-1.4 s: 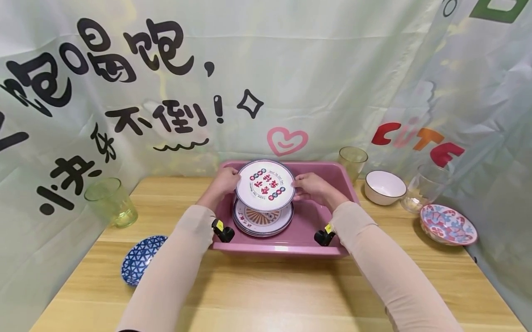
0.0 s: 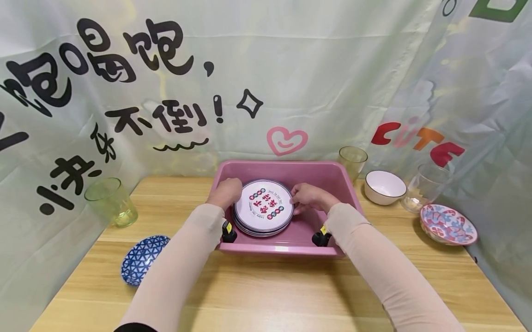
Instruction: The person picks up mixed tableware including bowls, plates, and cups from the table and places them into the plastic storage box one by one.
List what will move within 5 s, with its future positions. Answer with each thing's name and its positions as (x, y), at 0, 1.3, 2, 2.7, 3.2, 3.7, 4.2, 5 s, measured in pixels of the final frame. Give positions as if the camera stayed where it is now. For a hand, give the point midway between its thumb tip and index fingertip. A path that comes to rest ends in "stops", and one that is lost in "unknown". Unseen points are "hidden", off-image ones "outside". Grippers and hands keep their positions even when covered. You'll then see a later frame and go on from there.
left hand: (238, 196) (238, 193) (251, 180) (231, 176) (214, 178) (212, 187) (217, 192) (217, 195)
right hand: (295, 201) (294, 195) (303, 181) (329, 176) (357, 184) (395, 198) (425, 211) (457, 224)

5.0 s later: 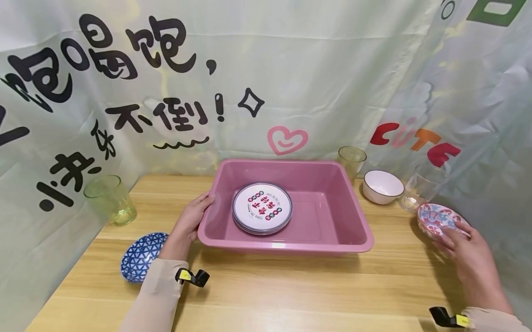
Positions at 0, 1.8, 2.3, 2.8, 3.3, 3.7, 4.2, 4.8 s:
pink and blue floral bowl: (442, 222) hidden hidden (437, 227) (425, 222) (415, 217) (402, 202) (382, 188)
left hand: (217, 193) (219, 193) (218, 193) (218, 192) (218, 192) (218, 193) (219, 192) (226, 174)

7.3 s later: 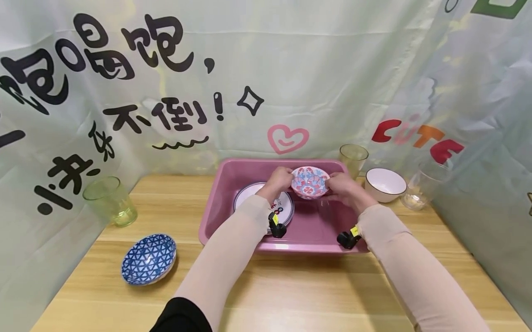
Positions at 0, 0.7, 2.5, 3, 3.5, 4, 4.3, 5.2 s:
pink and blue floral bowl: (310, 182) (309, 191) (311, 197) stops
left hand: (299, 176) (296, 183) (304, 175) (287, 171) (258, 174) (229, 180) (215, 188) (162, 214)
right hand: (330, 184) (327, 193) (332, 179) (349, 174) (363, 189) (364, 198) stops

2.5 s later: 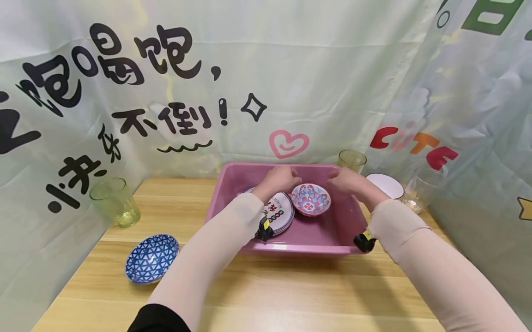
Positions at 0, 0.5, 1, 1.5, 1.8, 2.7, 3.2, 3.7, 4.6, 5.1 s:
blue geometric patterned bowl: (152, 258) (152, 258) (152, 258) (152, 258) (152, 258) (152, 258) (152, 258) (165, 259) (164, 259) (167, 255)
left hand: (304, 178) (288, 174) (260, 176) (232, 181) (218, 189) (167, 214) (150, 228) (152, 241) stops
right hand: (331, 182) (348, 178) (362, 192) (363, 201) (362, 203) (364, 202) (358, 212) stops

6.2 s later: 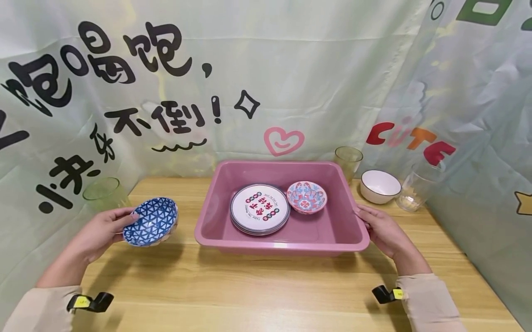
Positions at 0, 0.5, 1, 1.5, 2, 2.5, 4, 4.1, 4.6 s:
blue geometric patterned bowl: (150, 222) (163, 206) (185, 191) (206, 177) (227, 170) (254, 168) (304, 171) (303, 173) (303, 181)
left hand: (143, 216) (155, 200) (178, 182) (197, 169) (218, 163) (244, 159) (295, 165) (294, 165) (294, 173)
right hand: (355, 210) (356, 210) (355, 211) (359, 208) (368, 187) (349, 163) (324, 168) (324, 170) (325, 180)

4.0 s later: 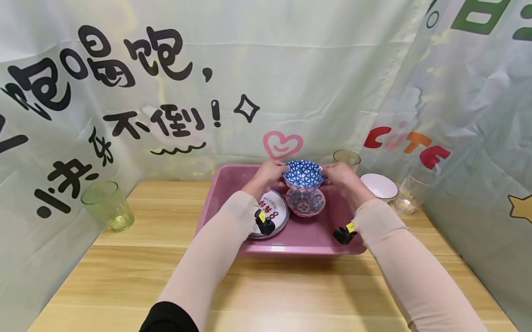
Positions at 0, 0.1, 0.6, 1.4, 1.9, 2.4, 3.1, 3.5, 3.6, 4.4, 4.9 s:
blue geometric patterned bowl: (303, 174) (302, 176) (302, 184) (304, 192) (305, 196) stops
left hand: (294, 168) (293, 168) (293, 176) (294, 185) (294, 189) (295, 190) (297, 183) (293, 179) (291, 178) (249, 169) (217, 177)
right hand: (323, 171) (323, 173) (323, 182) (328, 190) (330, 192) (331, 192) (331, 188) (328, 183) (328, 182) (345, 180) (358, 185)

